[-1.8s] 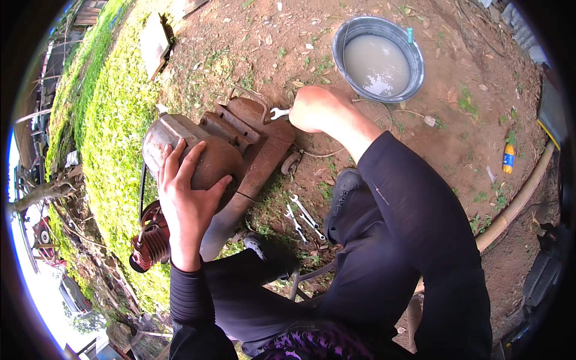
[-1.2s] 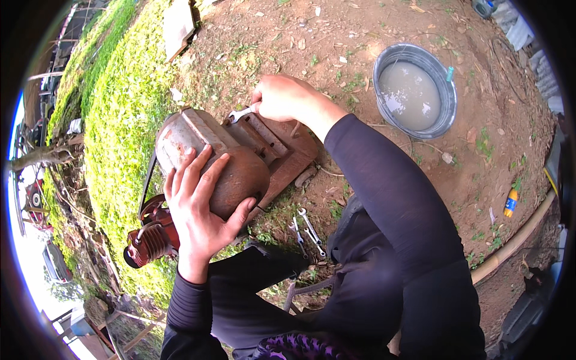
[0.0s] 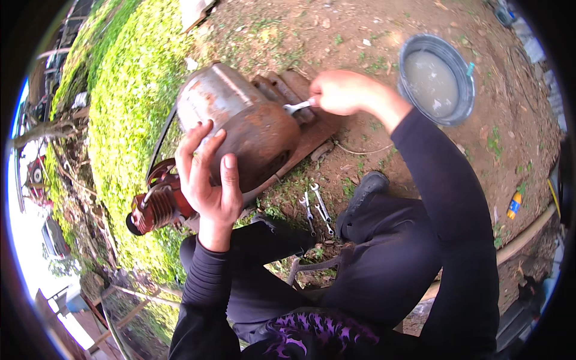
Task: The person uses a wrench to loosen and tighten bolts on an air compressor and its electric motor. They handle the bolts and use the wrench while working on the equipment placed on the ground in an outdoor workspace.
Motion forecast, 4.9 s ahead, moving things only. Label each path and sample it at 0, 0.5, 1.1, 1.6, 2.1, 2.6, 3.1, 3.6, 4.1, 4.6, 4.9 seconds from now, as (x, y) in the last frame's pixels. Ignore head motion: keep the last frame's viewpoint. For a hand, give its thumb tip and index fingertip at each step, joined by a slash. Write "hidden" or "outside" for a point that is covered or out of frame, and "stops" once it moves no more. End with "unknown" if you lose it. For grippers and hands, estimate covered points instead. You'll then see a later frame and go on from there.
silver combination wrench: (301, 105) (333, 42) hidden hidden hidden hidden (316, 125) (294, 132) (266, 173) (259, 172) (253, 165)
rusty air compressor with electric motor: (229, 148) (236, 158) (235, 153) (211, 178) (210, 169) (202, 175) (203, 168) (198, 171) stops
left hand: (231, 165)/(221, 145) (186, 214)/(197, 217) (170, 203)/(175, 201) (158, 185)/(165, 186) (157, 188)/(161, 187) (154, 175)/(157, 176) (146, 219)/(145, 216) (214, 200)/(177, 187) (169, 191)/(165, 180) (176, 205)/(172, 187) (175, 204)/(172, 186)
right hand: (314, 100)/(324, 102) (328, 62)/(345, 58) (338, 86)/(352, 85) (324, 114)/(310, 113) (316, 129)/(302, 128) (337, 123)/(341, 122) (296, 131)/(305, 140) (296, 141)/(301, 146) (276, 172)/(280, 171) (270, 170)/(271, 168) (260, 159)/(261, 153)

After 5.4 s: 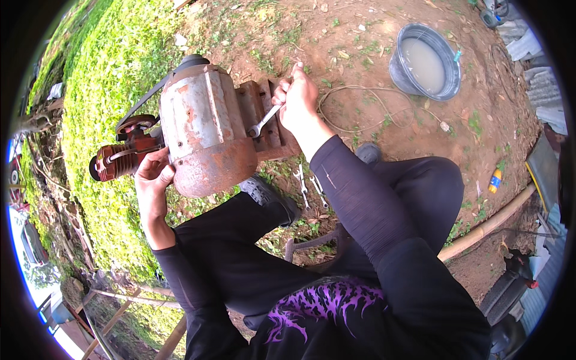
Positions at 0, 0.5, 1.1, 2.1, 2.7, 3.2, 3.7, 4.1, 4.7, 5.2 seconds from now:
silver combination wrench: (268, 116) (261, 98) (268, 117) (268, 115) (282, 119) (294, 78) (290, 125) (282, 121) (274, 105) (297, 71)
right hand: (295, 65)/(290, 74) (289, 41)/(278, 53) (302, 61)/(291, 77) (300, 60)/(289, 73) (297, 96)/(303, 105) (319, 64)/(312, 75) (319, 111)/(310, 121) (302, 98)/(300, 103) (286, 73)/(283, 79) (334, 49)/(324, 56)

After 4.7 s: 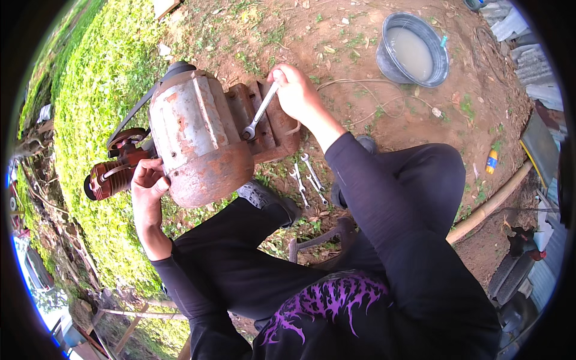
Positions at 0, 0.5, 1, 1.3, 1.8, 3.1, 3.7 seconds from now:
silver combination wrench: (265, 105) (285, 69) (259, 71) (254, 70) (257, 72) (253, 77) (250, 73)
left hand: (169, 178)/(160, 161) (171, 177)/(163, 159) (174, 181)/(163, 162) (174, 182)/(162, 163) (178, 183)/(165, 163) (182, 180)/(169, 162) (183, 182)/(170, 163)
right hand: (273, 72)/(271, 78) (320, 44)/(311, 52) (281, 44)/(278, 47) (270, 40)/(269, 43) (266, 38)/(261, 44) (251, 70)/(271, 63) (242, 66)/(243, 49)

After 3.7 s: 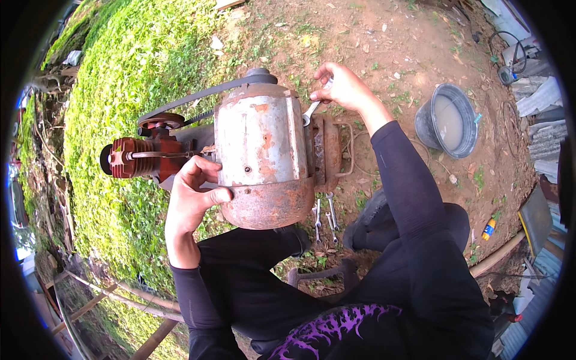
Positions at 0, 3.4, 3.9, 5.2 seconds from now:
silver combination wrench: (314, 105) (278, 79) (328, 106) (313, 108)
right hand: (309, 96)/(313, 79) (285, 69)/(284, 73) (348, 90)/(339, 86) (334, 79)/(326, 78)

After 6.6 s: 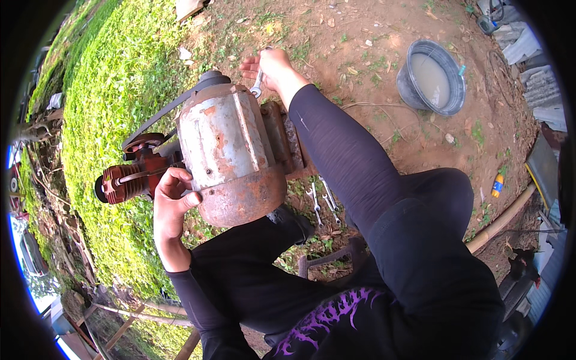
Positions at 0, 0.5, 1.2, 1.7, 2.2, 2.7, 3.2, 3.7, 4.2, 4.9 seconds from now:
silver combination wrench: (259, 78) (283, 96) (276, 60) (274, 84) (285, 60) (262, 88) (291, 98) (255, 88) (281, 99) (287, 89)
right hand: (263, 55)/(257, 59) (307, 67)/(299, 66) (271, 56)/(263, 61) (288, 54)/(283, 55) (279, 57)/(273, 61) (269, 63)/(266, 62) (311, 77)/(310, 75) (251, 63)/(247, 65) (301, 69)/(301, 69) (298, 59)/(297, 56)

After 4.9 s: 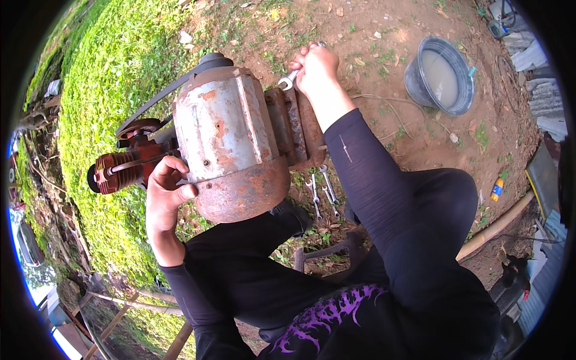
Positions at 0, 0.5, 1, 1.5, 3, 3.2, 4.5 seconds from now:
silver combination wrench: (292, 76) (286, 45) (287, 82) (293, 50) (305, 79) (345, 80) (287, 124)
left hand: (197, 190)/(183, 171) (196, 190)/(184, 172) (197, 189)/(183, 172) (197, 189)/(184, 172) (206, 220)/(187, 193) (209, 213)/(188, 189) (196, 176)/(186, 164)
right hand: (306, 46)/(305, 42) (276, 46)/(270, 48) (300, 49)/(299, 46) (284, 37)/(280, 37) (300, 85)/(306, 81) (328, 79)/(335, 83) (283, 138)/(287, 128)

